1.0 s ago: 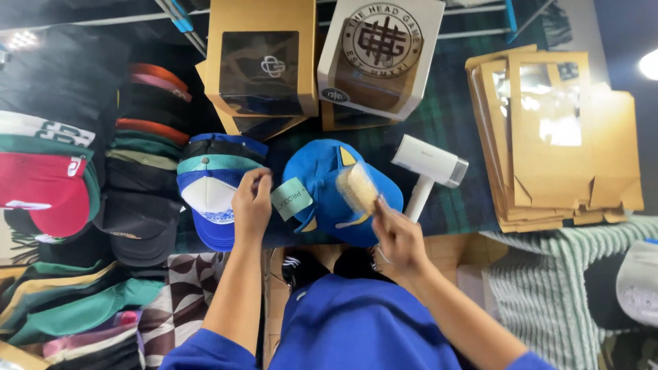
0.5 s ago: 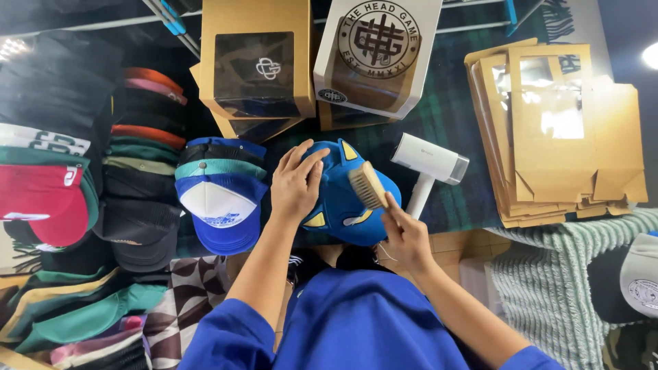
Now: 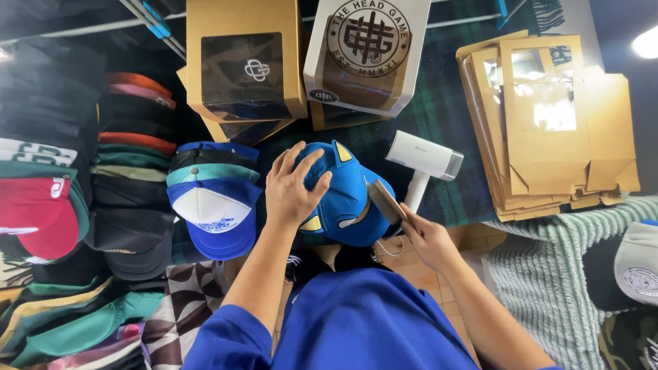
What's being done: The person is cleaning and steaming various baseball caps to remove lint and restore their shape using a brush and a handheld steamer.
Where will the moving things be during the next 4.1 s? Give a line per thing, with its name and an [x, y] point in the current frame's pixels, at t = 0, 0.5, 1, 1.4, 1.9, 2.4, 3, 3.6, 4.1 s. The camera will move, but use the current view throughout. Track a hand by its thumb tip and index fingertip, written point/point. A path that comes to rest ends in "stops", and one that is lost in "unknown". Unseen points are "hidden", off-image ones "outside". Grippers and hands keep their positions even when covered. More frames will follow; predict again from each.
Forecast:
wooden bristle brush: [389, 203] [379, 176] [382, 179] [372, 232] [374, 209] [375, 212] [390, 204] [402, 185] [375, 175]
left hand: [329, 174]/[322, 153] [330, 176]/[321, 150] [331, 179]/[330, 151] [328, 180]/[326, 150] [328, 179]/[325, 149] [330, 177]/[329, 148] [334, 176]/[331, 147] [261, 177]/[267, 168] [335, 244]/[333, 243]
right hand: [403, 223]/[400, 202] [393, 202]/[392, 180] [384, 203]/[392, 186] [357, 253]/[382, 237] [358, 230]/[379, 216] [365, 237]/[383, 217] [403, 226]/[403, 204] [419, 196]/[419, 190] [419, 182]/[420, 179]

